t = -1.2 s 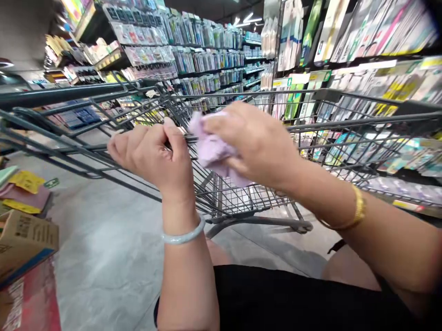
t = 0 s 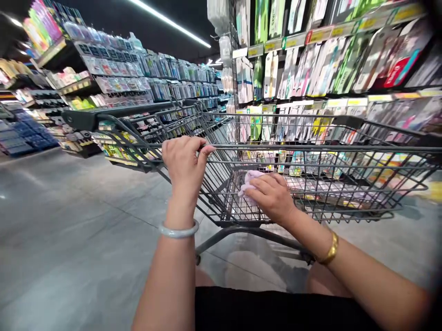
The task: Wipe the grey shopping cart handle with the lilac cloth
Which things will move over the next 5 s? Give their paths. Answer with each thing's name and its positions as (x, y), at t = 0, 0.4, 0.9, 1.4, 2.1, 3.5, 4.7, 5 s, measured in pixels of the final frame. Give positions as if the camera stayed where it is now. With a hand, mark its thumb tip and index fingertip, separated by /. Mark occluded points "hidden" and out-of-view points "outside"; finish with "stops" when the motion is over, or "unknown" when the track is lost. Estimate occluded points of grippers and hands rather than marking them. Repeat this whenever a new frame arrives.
lilac cloth: (251, 182) (287, 155) (323, 150) (364, 142) (290, 151) (240, 199) (306, 175) (279, 184)
grey wire shopping cart: (252, 170) (264, 166) (265, 164) (270, 164) (266, 166) (261, 166) (271, 162) (261, 164)
left hand: (214, 145)/(205, 147) (212, 143)/(202, 146) (208, 138)/(197, 146) (259, 152)/(240, 151) (265, 151)/(241, 153) (251, 149)/(235, 148) (246, 171)/(241, 158) (260, 187)/(251, 184)
right hand: (247, 194)/(244, 193) (284, 164)/(279, 157) (328, 137)/(326, 127) (369, 130)/(374, 119) (281, 167)/(284, 156) (240, 209)/(239, 212) (302, 181)/(301, 177) (276, 193)/(273, 192)

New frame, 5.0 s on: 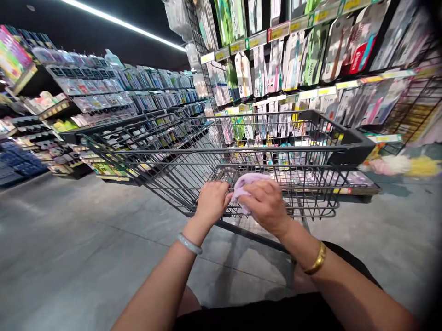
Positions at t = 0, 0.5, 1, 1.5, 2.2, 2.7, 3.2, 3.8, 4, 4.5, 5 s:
lilac cloth: (247, 188) (258, 183) (244, 188) (239, 192) (253, 176) (239, 188) (241, 180) (264, 171) (245, 191) (239, 193) (230, 194)
grey wire shopping cart: (235, 167) (231, 167) (224, 172) (210, 172) (196, 170) (196, 171) (199, 170) (200, 167) stops
left hand: (235, 191)/(229, 188) (235, 191)/(224, 197) (224, 198)/(215, 203) (213, 195)/(204, 200) (202, 190)/(199, 190) (208, 186)/(201, 192) (211, 186)/(203, 192) (211, 184)/(204, 189) (212, 181)/(205, 187) (216, 179)/(208, 185) (220, 179)/(211, 185)
right hand: (245, 197)/(242, 197) (248, 193)/(244, 193) (233, 201)/(228, 202) (230, 205)/(227, 205) (249, 189)/(244, 186) (234, 201)/(230, 200) (238, 196)/(233, 193) (267, 185)/(261, 180) (253, 201)/(246, 201) (246, 204)/(236, 201) (227, 199)/(223, 199)

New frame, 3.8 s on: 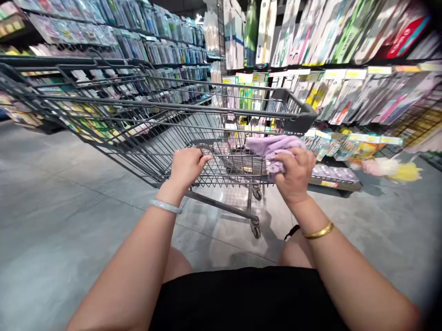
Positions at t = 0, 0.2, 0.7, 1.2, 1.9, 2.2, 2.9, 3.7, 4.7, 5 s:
lilac cloth: (275, 150) (248, 170) (240, 171) (231, 170) (232, 136) (223, 168) (226, 163) (223, 168) (226, 161) (230, 158)
left hand: (211, 157)/(201, 162) (213, 155)/(203, 160) (217, 153)/(207, 158) (222, 153)/(210, 158) (220, 157)/(213, 157) (218, 158)/(213, 157) (215, 160)/(213, 158) (214, 161)/(212, 158) (213, 164)/(213, 154) (220, 169)/(211, 139)
right hand: (275, 166)/(270, 159) (255, 181)/(247, 180) (245, 183)/(236, 179) (227, 176)/(223, 176) (233, 155)/(227, 145) (224, 179)/(219, 175) (229, 170)/(222, 166) (226, 174)/(219, 169) (229, 172)/(223, 158) (230, 157)/(234, 148)

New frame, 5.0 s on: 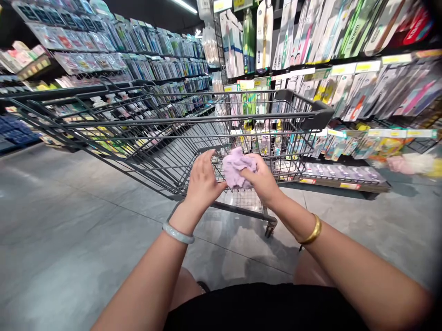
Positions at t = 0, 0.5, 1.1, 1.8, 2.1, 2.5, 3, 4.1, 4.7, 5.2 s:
lilac cloth: (238, 169) (209, 160) (219, 165) (186, 160) (199, 162) (223, 168) (234, 171) (205, 161) (208, 159) (208, 155)
left hand: (228, 180)/(216, 151) (216, 170)/(212, 154) (221, 173)/(218, 159) (194, 167)/(187, 156) (203, 169)/(198, 156) (219, 174)/(219, 159) (233, 179)/(232, 165) (211, 165)/(212, 154) (217, 168)/(214, 158) (216, 164)/(216, 153)

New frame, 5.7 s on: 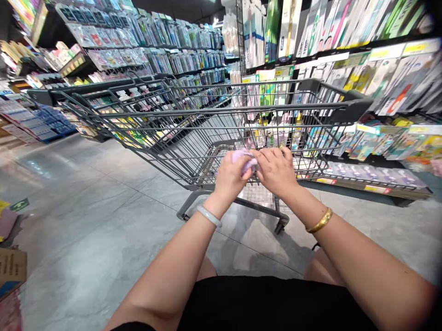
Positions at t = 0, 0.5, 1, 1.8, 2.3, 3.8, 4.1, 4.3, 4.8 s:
lilac cloth: (244, 161) (236, 153) (232, 152) (242, 154) (241, 155) (271, 147) (294, 125) (268, 149) (257, 162)
grey wire shopping cart: (233, 136) (233, 135) (231, 135) (231, 137) (231, 137) (228, 135) (228, 135) (226, 138) (225, 140)
left hand: (249, 169)/(249, 158) (242, 164)/(244, 154) (241, 163)/(241, 153) (250, 164)/(251, 156) (245, 161)/(246, 153) (243, 141)/(244, 125) (232, 139)/(231, 136) (245, 156)/(238, 146) (245, 156)/(234, 159)
right hand: (259, 166)/(252, 151) (259, 167)/(252, 151) (260, 166)/(252, 151) (259, 166)/(253, 152) (259, 166)/(251, 151) (262, 162)/(267, 138) (290, 145)/(284, 128) (272, 160)/(259, 152) (260, 168)/(251, 166)

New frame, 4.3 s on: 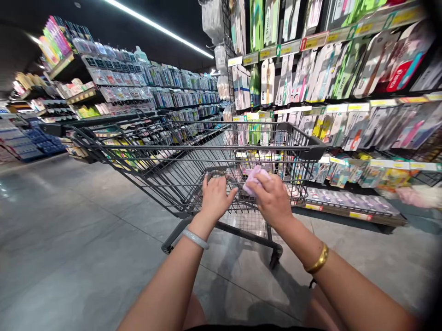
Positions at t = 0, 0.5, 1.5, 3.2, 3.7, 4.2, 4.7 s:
lilac cloth: (254, 180) (245, 192) (256, 183) (261, 185) (253, 175) (241, 186) (239, 179)
grey wire shopping cart: (218, 169) (217, 171) (204, 172) (193, 163) (204, 162) (196, 167) (200, 172)
left hand: (235, 186)/(228, 176) (234, 186)/(225, 188) (208, 180)/(206, 194) (235, 179)/(230, 163) (236, 160)/(224, 163) (230, 163)/(222, 162) (228, 167)/(214, 169)
right hand: (258, 190)/(247, 183) (248, 198)/(240, 195) (256, 194)/(247, 192) (259, 182)/(261, 174) (252, 179)/(254, 168) (241, 189)/(243, 177) (240, 190)/(239, 175)

